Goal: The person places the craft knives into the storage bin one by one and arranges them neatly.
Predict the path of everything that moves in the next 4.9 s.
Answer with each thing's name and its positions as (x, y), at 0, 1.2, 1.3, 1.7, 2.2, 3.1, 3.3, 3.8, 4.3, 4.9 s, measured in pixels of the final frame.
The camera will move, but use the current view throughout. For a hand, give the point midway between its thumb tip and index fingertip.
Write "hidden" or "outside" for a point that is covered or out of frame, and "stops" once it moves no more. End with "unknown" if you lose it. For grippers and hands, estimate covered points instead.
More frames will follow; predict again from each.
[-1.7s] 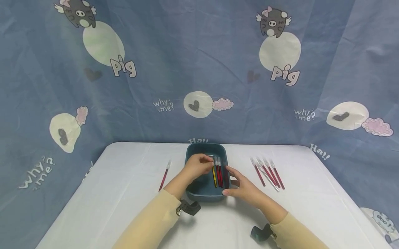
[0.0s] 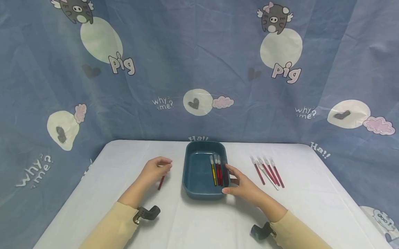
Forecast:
red craft knife with clear cap: (163, 177) (163, 177) (163, 177) (163, 174) (162, 175) (163, 174) (163, 173) (167, 171) (176, 166) (191, 163)
left hand: (165, 163) (162, 169) (162, 170) (161, 170) (161, 171) (160, 170) (161, 169) (164, 165) (172, 161) (188, 157)

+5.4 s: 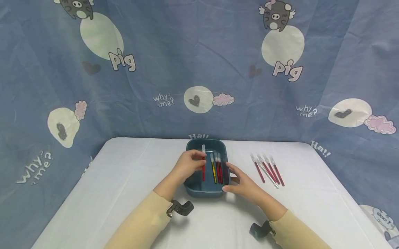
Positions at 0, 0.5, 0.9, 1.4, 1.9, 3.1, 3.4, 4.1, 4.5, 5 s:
red craft knife with clear cap: (204, 164) (208, 165) (209, 167) (209, 169) stops
left hand: (200, 158) (204, 160) (205, 162) (205, 165) (205, 165) (207, 160) (206, 159) (196, 170) (184, 171) (183, 171)

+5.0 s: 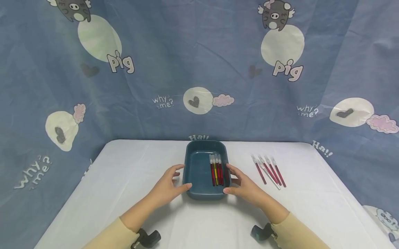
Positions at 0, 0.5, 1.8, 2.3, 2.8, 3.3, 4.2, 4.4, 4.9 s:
red craft knife with clear cap: (279, 173) (279, 173) (279, 173) (279, 173) (279, 173) (278, 173) (278, 171) (275, 170) (266, 167)
right hand: (219, 176) (219, 176) (247, 168) (264, 165) (270, 168) (269, 169) (269, 166) (266, 165) (256, 162)

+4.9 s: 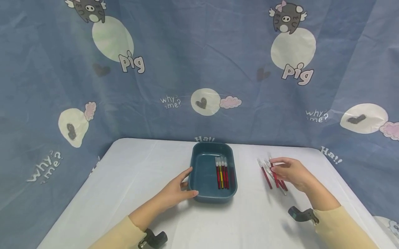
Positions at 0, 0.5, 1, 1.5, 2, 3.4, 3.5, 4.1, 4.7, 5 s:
red craft knife with clear cap: (274, 171) (259, 168) (242, 165) (225, 164) (209, 167) (199, 172) stops
right hand: (263, 165) (249, 161) (233, 159) (217, 159) (201, 162) (191, 167) (192, 167) (192, 167) (193, 167) (197, 160)

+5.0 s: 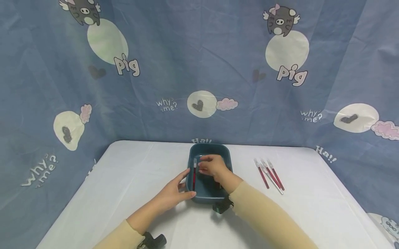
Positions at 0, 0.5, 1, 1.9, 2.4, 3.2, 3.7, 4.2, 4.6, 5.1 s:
right hand: (194, 161) (211, 154) (234, 158) (266, 165) (267, 169) (266, 171) (266, 171) (267, 171) (270, 168) (267, 164)

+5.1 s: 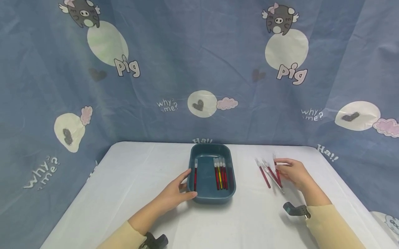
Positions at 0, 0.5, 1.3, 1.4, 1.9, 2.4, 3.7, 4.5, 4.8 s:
red craft knife with clear cap: (277, 171) (268, 169) (244, 166) (241, 165) (223, 163) (212, 166) (200, 173) stops
right hand: (268, 163) (258, 161) (236, 159) (233, 159) (216, 159) (205, 161) (193, 167) stops

